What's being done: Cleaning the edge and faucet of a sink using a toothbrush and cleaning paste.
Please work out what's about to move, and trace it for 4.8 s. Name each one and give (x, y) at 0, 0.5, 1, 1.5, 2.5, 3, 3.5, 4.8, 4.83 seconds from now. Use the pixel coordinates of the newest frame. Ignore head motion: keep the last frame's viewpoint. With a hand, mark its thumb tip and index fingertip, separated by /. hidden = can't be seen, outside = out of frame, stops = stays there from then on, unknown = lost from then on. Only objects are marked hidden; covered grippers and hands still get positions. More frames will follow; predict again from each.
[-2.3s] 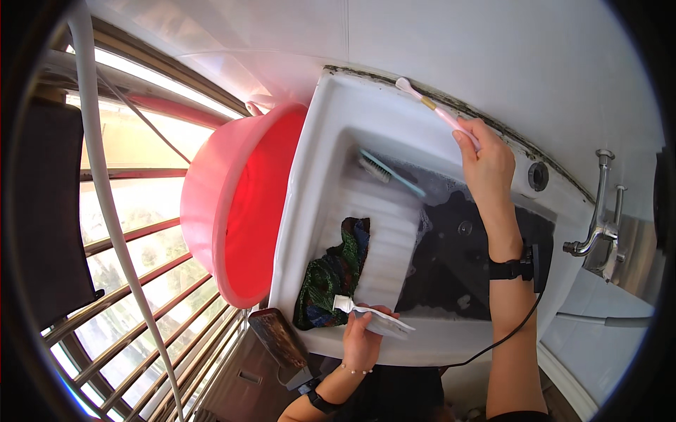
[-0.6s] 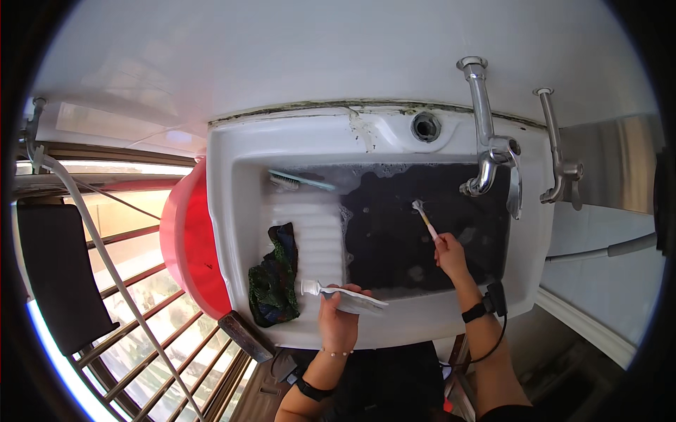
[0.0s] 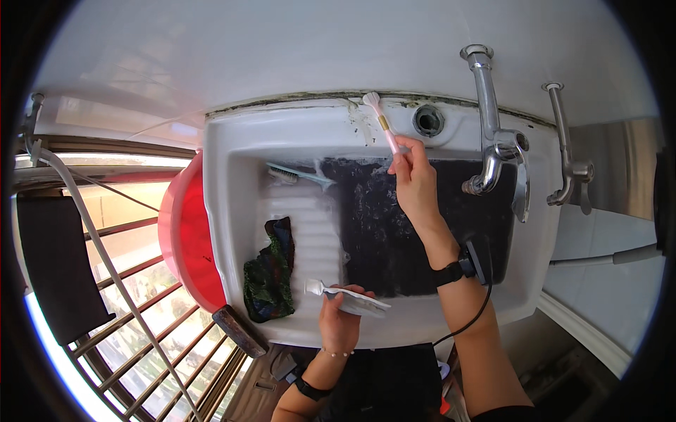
pink toothbrush: (387, 129) (416, 221) (408, 238) (446, 259) (549, 317) hidden hidden (477, 239) (466, 240)
white toothpaste tube: (350, 298) (336, 293) (346, 294) (367, 285) (484, 297) hidden hidden hidden hidden
left hand: (340, 296)/(342, 288) (326, 292)/(329, 285) (333, 290)/(339, 283) (354, 283)/(358, 276) (471, 294)/(478, 289) (433, 312)/(432, 301) (408, 322)/(410, 308) (399, 283)/(397, 275) (407, 278)/(403, 271)
right hand: (395, 160)/(396, 146) (434, 230)/(429, 224) (417, 241)/(405, 243) (465, 251)/(466, 244) (520, 307)/(529, 306) unknown

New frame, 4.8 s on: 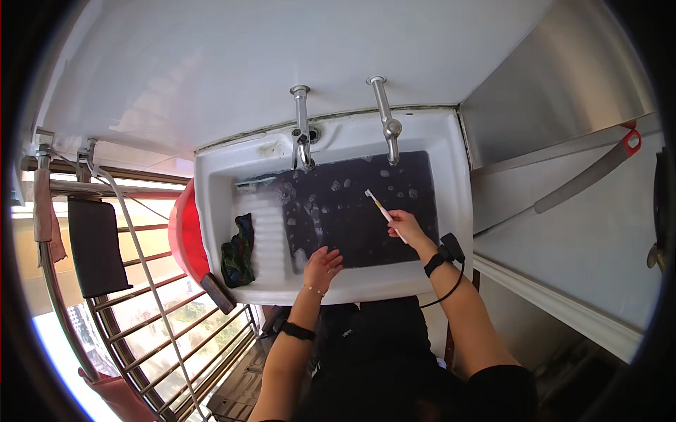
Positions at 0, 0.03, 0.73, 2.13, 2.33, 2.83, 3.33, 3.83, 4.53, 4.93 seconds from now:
pink toothbrush: (384, 213) (375, 215) hidden (301, 232) stops
left hand: (322, 250)/(326, 247) (328, 246)/(331, 244) (351, 236)/(355, 237) (388, 144)/(403, 138) (364, 193)/(375, 189) (335, 226)/(346, 222) (338, 241)/(346, 238) (327, 168)/(335, 157) (300, 199)/(305, 192) (291, 198)/(300, 190)
right hand: (388, 222)/(385, 214) (380, 228)/(378, 220) (409, 231)/(404, 230) (473, 150)/(465, 134) (433, 210)/(427, 206) (460, 174)/(459, 162) (412, 232)/(407, 226) (392, 160)/(378, 153) (338, 186)/(327, 178) (342, 200)/(331, 197)

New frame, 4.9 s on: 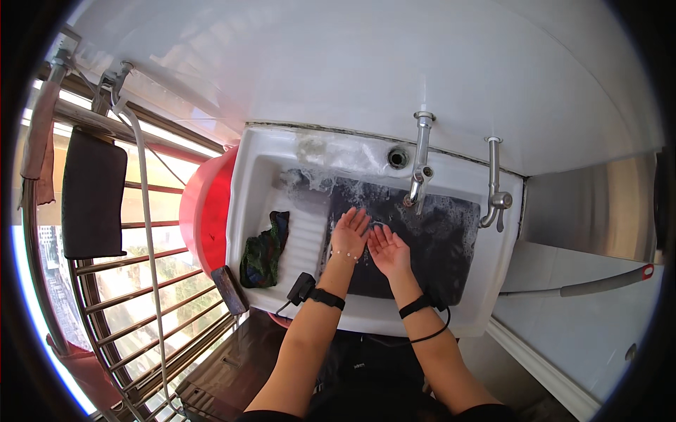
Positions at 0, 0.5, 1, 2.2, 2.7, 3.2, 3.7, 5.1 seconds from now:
pink toothbrush: (334, 247) (334, 247) (334, 247) (334, 247) (356, 227) (285, 132) (300, 138) (327, 139)
left hand: (344, 213)/(354, 208) (343, 252)/(351, 245) (309, 176)/(321, 168) (294, 164)/(295, 159) (306, 227)/(303, 219) (302, 233)/(297, 225) (299, 235)/(295, 226) (308, 253)/(308, 251)
right hand: (394, 232)/(385, 226) (386, 247)/(378, 243) (363, 199)/(359, 193) (344, 251)/(354, 247) (364, 239)/(368, 237) (305, 139)/(306, 133) (318, 148)/(326, 146) (347, 148)/(353, 151)

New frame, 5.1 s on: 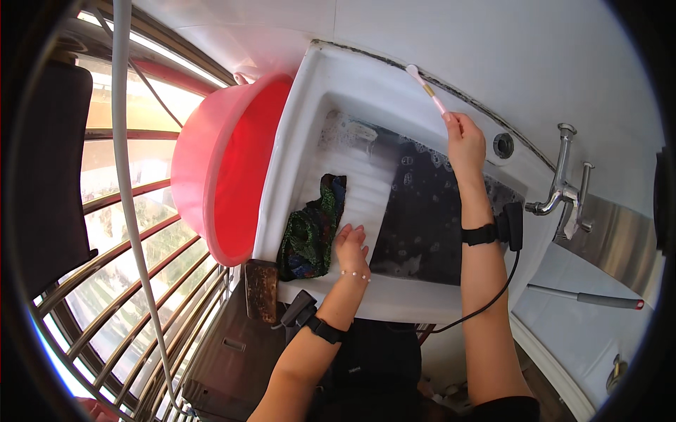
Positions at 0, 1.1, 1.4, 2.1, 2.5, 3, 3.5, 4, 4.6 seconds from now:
pink toothbrush: (433, 96) (330, 54) (355, 51) (346, 91) (339, 114) (419, 193) (366, 62) (343, 70) (463, 136)
right hand: (449, 114)/(447, 118) (354, 66)/(344, 50) (383, 66)/(372, 53) (366, 109)/(359, 92) (357, 137)/(354, 119) (424, 206)/(424, 200) (388, 79)/(388, 72) (362, 89)/(365, 85) (453, 149)/(449, 151)

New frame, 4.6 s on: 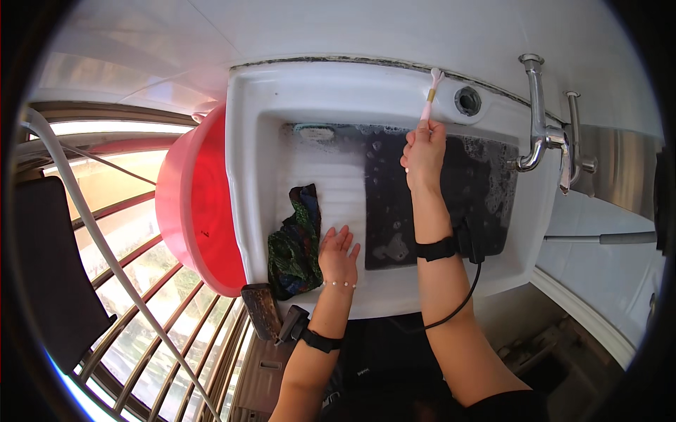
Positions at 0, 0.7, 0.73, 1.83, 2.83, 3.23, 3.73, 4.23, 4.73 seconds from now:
pink toothbrush: (429, 102) (379, 95) (368, 93) (373, 77) (358, 97) (353, 96) (352, 92) (429, 99) (452, 109)
right hand: (423, 119)/(420, 123) (375, 113)/(374, 119) (356, 111)/(357, 117) (383, 93)/(399, 101) (362, 106)/(358, 133) (348, 105)/(345, 131) (352, 103)/(345, 132) (424, 110)/(415, 134) (435, 117)/(424, 138)

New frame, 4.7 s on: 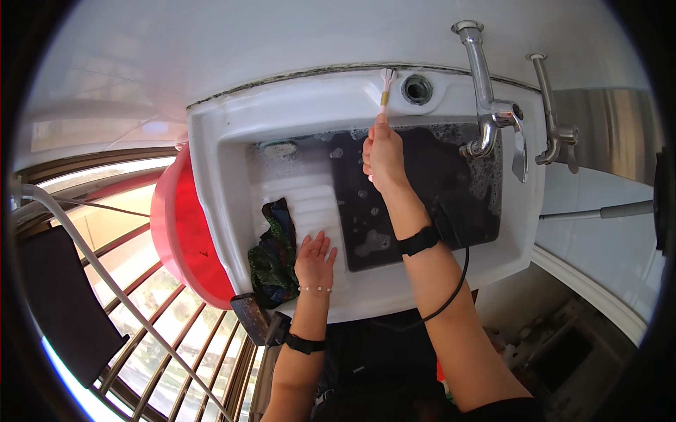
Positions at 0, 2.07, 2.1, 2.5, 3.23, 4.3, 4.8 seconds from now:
pink toothbrush: (383, 104) (398, 228) stops
left hand: (312, 243)/(308, 235) (346, 222)/(350, 211) (346, 217)/(349, 205) (345, 134)/(360, 116) (366, 140)/(382, 129) (267, 118)/(279, 92) (348, 223)/(359, 212)
right hand: (380, 113)/(372, 138) (421, 197)/(411, 192) (416, 193)/(406, 187) (443, 145)/(427, 134) (489, 136)/(479, 119) (410, 114)/(385, 97) (402, 207)/(392, 203)

